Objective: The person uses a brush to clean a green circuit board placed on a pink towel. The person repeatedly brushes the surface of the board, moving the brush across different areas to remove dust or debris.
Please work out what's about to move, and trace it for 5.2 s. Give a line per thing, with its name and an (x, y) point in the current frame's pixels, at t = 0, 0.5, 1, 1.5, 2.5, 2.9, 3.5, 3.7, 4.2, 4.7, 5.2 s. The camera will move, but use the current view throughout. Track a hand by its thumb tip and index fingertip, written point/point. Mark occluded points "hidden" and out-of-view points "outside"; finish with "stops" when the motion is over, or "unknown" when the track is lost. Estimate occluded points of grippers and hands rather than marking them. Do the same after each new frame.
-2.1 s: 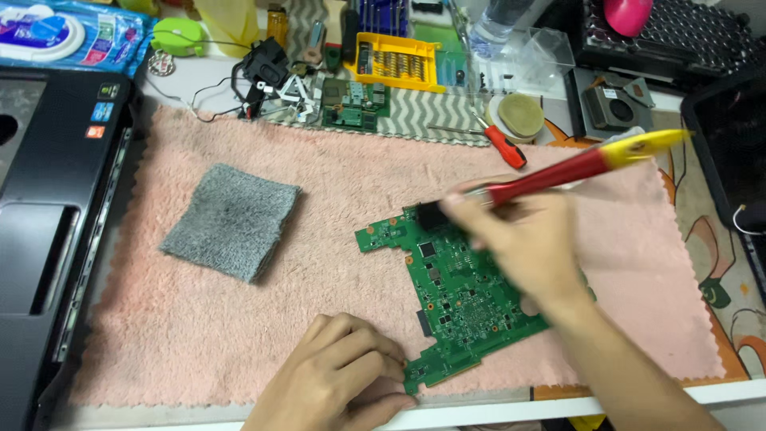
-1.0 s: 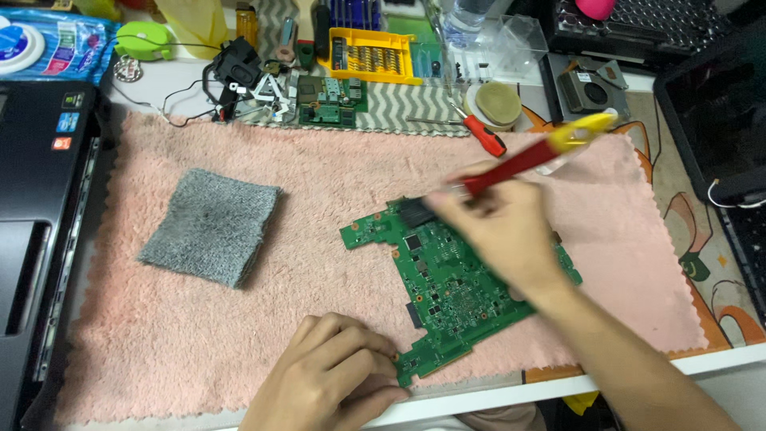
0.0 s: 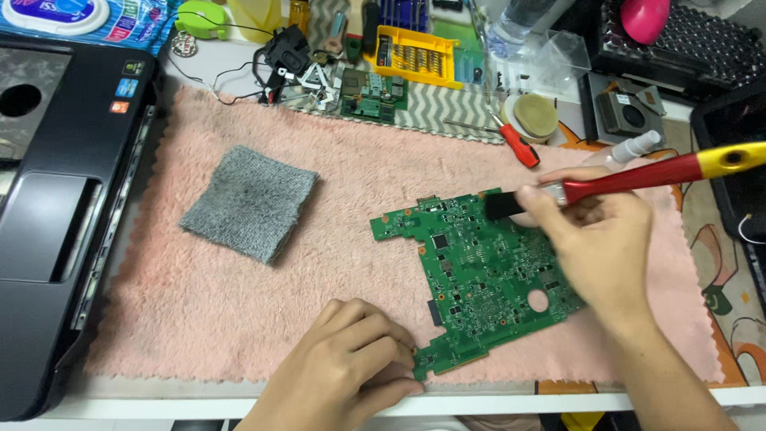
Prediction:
paintbrush with red and yellow handle: (622, 182) (617, 180) (553, 214) (552, 221) (651, 244) (638, 248) (704, 232) (702, 252) (528, 297) (688, 243) (534, 280)
right hand: (525, 191)/(533, 186) (529, 204)/(538, 191) (471, 234)/(480, 225) (459, 247)/(465, 240) (556, 246)/(561, 242) (520, 260)/(525, 253) (609, 227)/(613, 224) (598, 237)/(605, 234) (443, 291)/(447, 286) (597, 240)/(597, 240) (469, 297)/(459, 285)

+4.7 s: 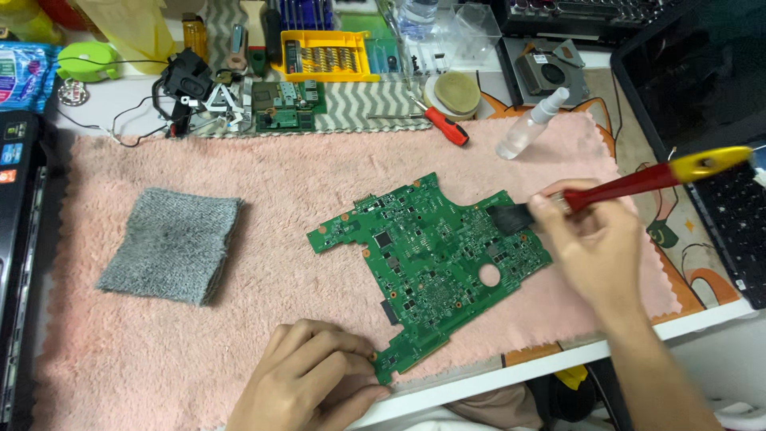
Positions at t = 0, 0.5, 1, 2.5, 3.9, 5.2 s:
paintbrush with red and yellow handle: (616, 189) (477, 259) (646, 192) (610, 217) (647, 189) (666, 212)
right hand: (536, 204)/(536, 203) (418, 290)/(408, 279) (583, 199)/(587, 186) (549, 232)/(567, 216) (590, 210)/(601, 194) (608, 224)/(620, 211)

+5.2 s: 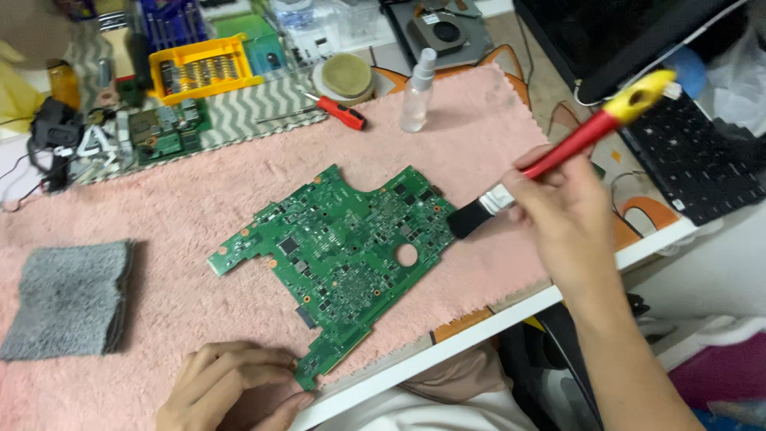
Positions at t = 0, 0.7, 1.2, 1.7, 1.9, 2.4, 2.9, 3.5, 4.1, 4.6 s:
paintbrush with red and yellow handle: (559, 154) (390, 291) (423, 288) (430, 276) (443, 262) (456, 233) (494, 220) (521, 168) (502, 172) (569, 126)
left hand: (313, 385)/(296, 377) (310, 401)/(274, 333) (312, 401)/(275, 334) (311, 401)/(273, 334) (311, 401)/(276, 334) (311, 401)/(275, 334) (312, 401)/(277, 337) (312, 402)/(266, 336) (314, 399)/(271, 339) (313, 398)/(275, 340)
right hand: (508, 180)/(519, 163) (356, 325)/(359, 307) (366, 322)/(371, 303) (373, 309)/(373, 294) (394, 298)/(395, 283) (405, 275)/(407, 261) (439, 262)/(438, 249) (482, 203)/(481, 193) (465, 206)/(462, 190) (514, 154)/(518, 141)

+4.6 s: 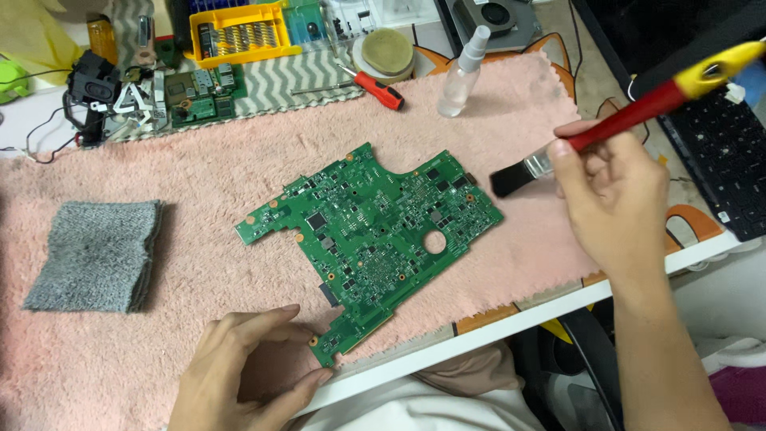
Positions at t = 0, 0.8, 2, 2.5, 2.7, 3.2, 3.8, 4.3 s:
paintbrush with red and yellow handle: (622, 121) (590, 126) (520, 130) (603, 97) (493, 142) (540, 101) (496, 140) (449, 190)
left hand: (327, 375)/(295, 313) (326, 371)/(294, 314) (325, 370)/(294, 312) (325, 372)/(294, 313) (327, 371)/(295, 313) (330, 376)/(298, 301) (332, 376)/(306, 294) (332, 374)/(327, 320)
right hand: (557, 147)/(562, 134) (521, 167)/(513, 153) (475, 160)/(469, 156) (540, 118)/(542, 109) (445, 177)/(441, 163) (487, 126)/(486, 128) (446, 166)/(442, 159) (412, 214)/(409, 202)

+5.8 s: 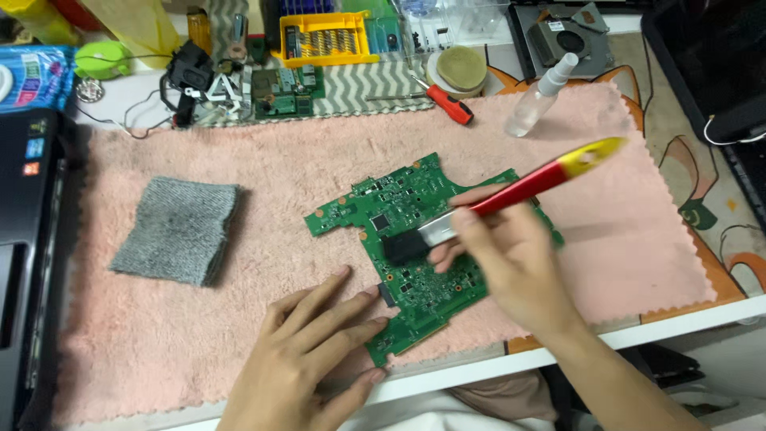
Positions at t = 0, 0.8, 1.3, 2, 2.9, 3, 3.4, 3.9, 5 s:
paintbrush with red and yellow handle: (503, 198) (501, 217) (655, 155) (655, 175) (485, 230) (473, 232) (475, 229) (480, 216) (559, 201)
left hand: (383, 373)/(386, 323) (378, 372)/(383, 323) (378, 376)/(385, 323) (376, 375)/(383, 324) (381, 372)/(380, 327) (378, 372)/(375, 333) stops
right hand: (457, 220)/(451, 204) (453, 245)/(446, 227) (609, 156)/(607, 151) (595, 180)/(588, 185) (431, 261)/(427, 252) (427, 269)/(420, 257) (425, 264)/(419, 254) (430, 254)/(423, 246) (498, 222)/(490, 210)

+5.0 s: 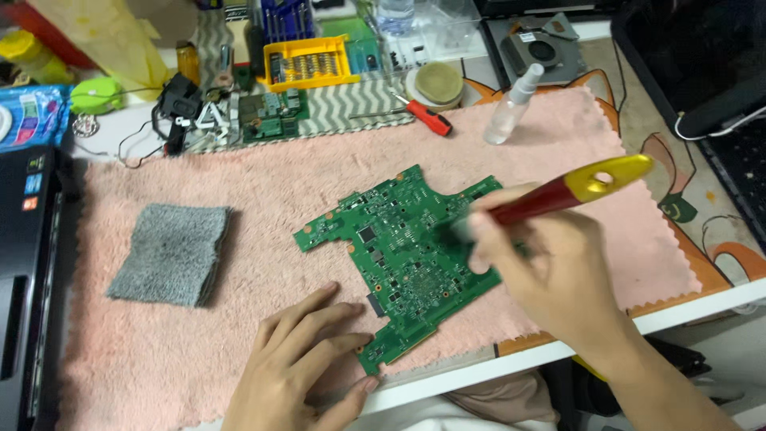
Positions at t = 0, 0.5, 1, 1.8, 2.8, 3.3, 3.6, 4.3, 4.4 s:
paintbrush with red and yellow handle: (535, 202) (611, 146) (485, 234) (573, 193) (479, 241) (540, 221) (510, 236) (493, 267) (570, 224)
right hand: (480, 226)/(472, 215) (557, 170)/(558, 160) (437, 267)/(429, 252) (517, 215)/(507, 204) (445, 265)/(436, 252) (497, 241)/(490, 227) (471, 264)/(462, 248) (456, 296)/(442, 281) (519, 254)/(514, 234)

